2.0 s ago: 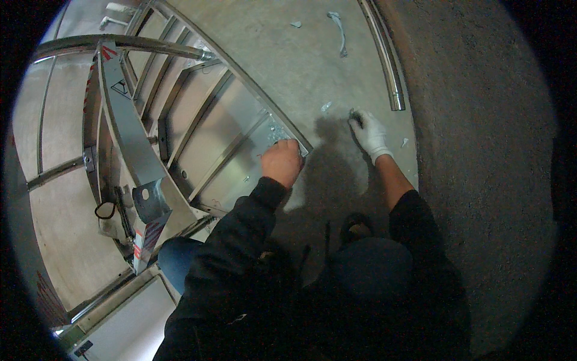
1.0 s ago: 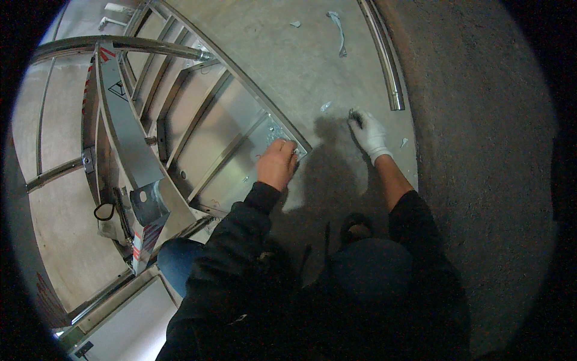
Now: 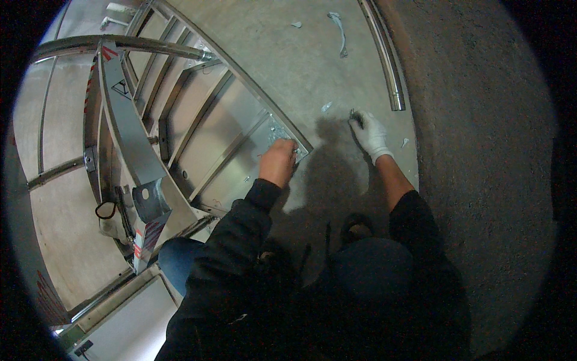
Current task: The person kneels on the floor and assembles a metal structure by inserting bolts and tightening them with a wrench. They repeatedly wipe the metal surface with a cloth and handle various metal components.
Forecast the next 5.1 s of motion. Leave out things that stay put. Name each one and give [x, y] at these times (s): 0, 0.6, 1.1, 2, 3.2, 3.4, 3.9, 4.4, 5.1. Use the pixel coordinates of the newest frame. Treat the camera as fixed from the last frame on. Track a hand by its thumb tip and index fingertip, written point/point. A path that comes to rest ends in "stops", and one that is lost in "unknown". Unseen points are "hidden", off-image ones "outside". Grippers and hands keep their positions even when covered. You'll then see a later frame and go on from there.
left hand: [295, 154]/[294, 150] [296, 155]/[291, 149] [297, 155]/[292, 149] [296, 157]/[288, 155] [290, 156]/[289, 144] [267, 155]/[264, 146] [277, 135]/[271, 128] [274, 127]/[266, 129] [274, 128]/[265, 126]

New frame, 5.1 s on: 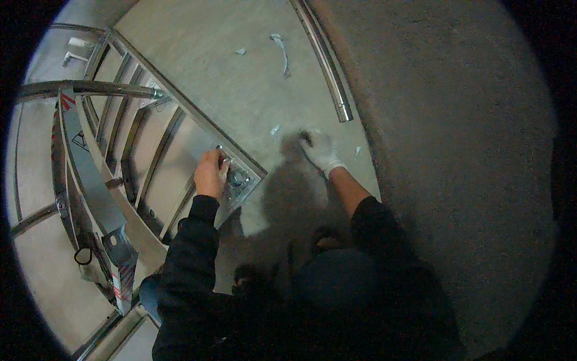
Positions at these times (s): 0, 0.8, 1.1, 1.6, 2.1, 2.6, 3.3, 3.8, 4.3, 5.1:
long polished steel tube: [325, 56] [325, 56] [325, 56] [325, 56] [325, 56] [316, 45] [296, 79] [267, 104] [215, 101] [190, 252]
left hand: [226, 158]/[218, 157] [226, 165]/[220, 165] [227, 161]/[220, 162] [227, 160]/[220, 158] [228, 160]/[222, 159] [224, 155]/[219, 159] [226, 160]/[225, 151] [206, 185]/[205, 174] [241, 197]/[226, 173] [200, 298]/[196, 276]
right hand: [302, 141]/[304, 132] [303, 140]/[305, 132] [302, 142]/[303, 133] [303, 139]/[305, 134] [307, 148]/[311, 143] [331, 114]/[340, 95] [300, 168]/[306, 153] [273, 147]/[274, 126] [212, 135]/[216, 131] [208, 208]/[203, 207]

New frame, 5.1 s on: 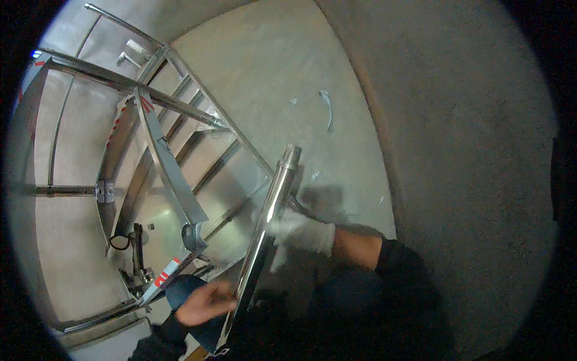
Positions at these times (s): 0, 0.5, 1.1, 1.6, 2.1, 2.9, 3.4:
long polished steel tube: [258, 251] [288, 258] [318, 253] [306, 248] [309, 246] [306, 233] [305, 231]
short threaded metal end fitting: [292, 155] [335, 178] [356, 204] [348, 193] [351, 187] [355, 176] [353, 171]
left hand: [233, 303]/[231, 284] [291, 271]/[286, 248] [325, 258]/[317, 241] [319, 251]/[317, 228] [318, 246]/[308, 227] [313, 239]/[308, 223] [314, 237]/[305, 223]
right hand: [264, 225]/[256, 225] [344, 160]/[321, 157] [344, 190]/[340, 196] [335, 177]/[335, 185] [331, 171]/[331, 177] [338, 156]/[335, 158] [335, 152]/[331, 154]

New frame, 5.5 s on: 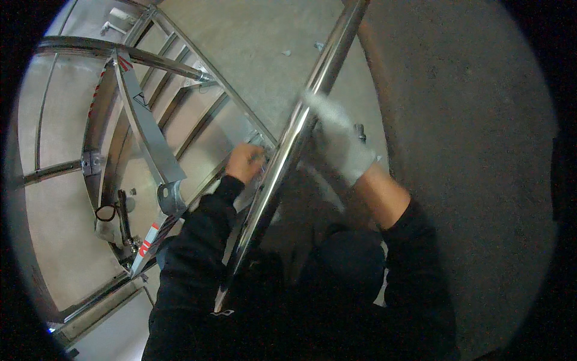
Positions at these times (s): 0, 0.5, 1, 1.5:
long polished steel tube: [293, 144] [303, 54] [330, 33] outside
triangular metal plate with holes: [263, 158] [271, 163] [272, 165] [247, 153]
left hand: [261, 157]/[259, 151] [275, 183]/[273, 169] [274, 177]/[272, 172] [240, 162]/[244, 162]

